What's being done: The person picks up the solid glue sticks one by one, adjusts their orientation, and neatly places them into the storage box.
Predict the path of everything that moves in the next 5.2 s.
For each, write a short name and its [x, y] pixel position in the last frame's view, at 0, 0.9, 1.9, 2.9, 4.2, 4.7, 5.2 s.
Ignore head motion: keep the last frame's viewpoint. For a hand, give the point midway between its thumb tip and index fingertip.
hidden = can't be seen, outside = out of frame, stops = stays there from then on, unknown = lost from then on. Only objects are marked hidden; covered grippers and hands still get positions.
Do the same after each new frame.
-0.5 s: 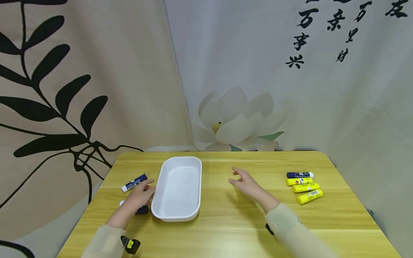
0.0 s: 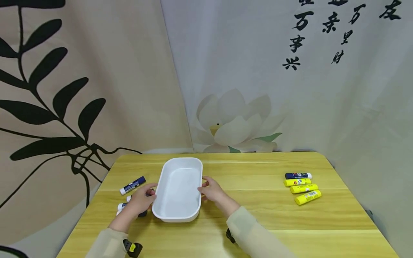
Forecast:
white plastic storage box: [179, 189] [184, 190] [192, 185] [223, 180] [230, 182] stops
left hand: [154, 189] [154, 200] [161, 196] [188, 176] [194, 178] stops
right hand: [196, 182] [205, 164] [211, 161] [251, 177] [263, 174] [292, 195] [299, 200]

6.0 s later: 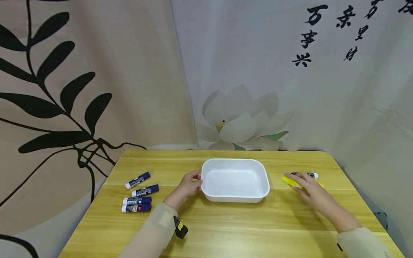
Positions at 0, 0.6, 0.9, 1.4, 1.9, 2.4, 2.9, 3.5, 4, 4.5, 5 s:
yellow glue stick: [294, 183] [272, 173] [262, 173] [240, 178] [220, 181] [213, 182] stops
right hand: [285, 182] [265, 166] [257, 163] [236, 170] [215, 174] [207, 176] [206, 175] [219, 173] [255, 179] [291, 185] [301, 192]

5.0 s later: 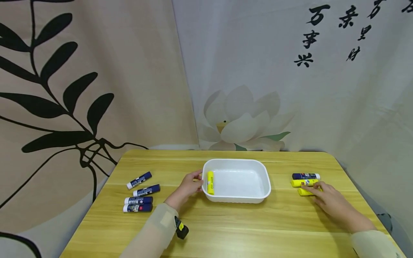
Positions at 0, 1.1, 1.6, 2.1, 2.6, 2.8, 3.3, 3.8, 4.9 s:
yellow glue stick: [311, 191] [293, 178] [275, 172] [254, 174] [231, 182] [225, 183] [218, 184] stops
right hand: [303, 193] [286, 177] [270, 167] [250, 166] [226, 175] [220, 178] [213, 179] [213, 179] [237, 174]

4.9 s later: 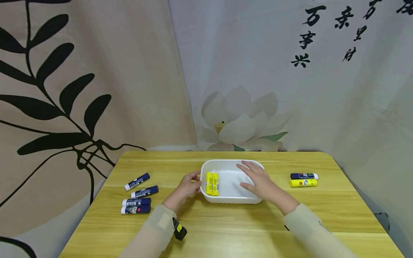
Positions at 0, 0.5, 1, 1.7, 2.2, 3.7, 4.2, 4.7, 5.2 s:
yellow glue stick: [303, 183] [303, 183] [303, 183] [300, 186] [300, 188] [254, 176] [235, 182] [223, 184] [222, 185]
right hand: [235, 175] [266, 171] [287, 176] [293, 185] [294, 185] [250, 169] [231, 176] [218, 180] [216, 180]

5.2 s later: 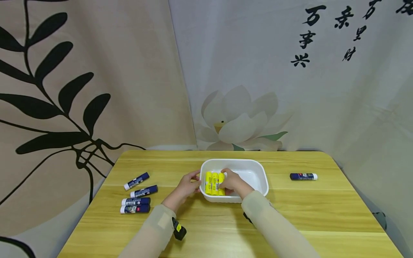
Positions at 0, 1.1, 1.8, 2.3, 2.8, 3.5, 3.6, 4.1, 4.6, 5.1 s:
dark blue glue stick with white end: [303, 176] [303, 176] [303, 176] [303, 176] [301, 177] [299, 176] [297, 175] [282, 170] [265, 168] [254, 169]
right hand: [216, 179] [232, 175] [265, 174] [285, 173] [292, 177] [292, 174] [290, 173] [277, 165] [261, 165] [250, 163]

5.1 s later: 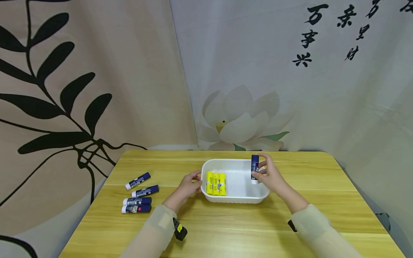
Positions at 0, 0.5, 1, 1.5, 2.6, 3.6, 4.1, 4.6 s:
dark blue glue stick with white end: [255, 169] [240, 182] [230, 184] stops
left hand: [198, 175] [198, 175] [198, 175] [198, 175] [198, 175] [151, 175] [142, 176] [138, 172]
right hand: [251, 163] [235, 176] [225, 180] [223, 178] [263, 173] stops

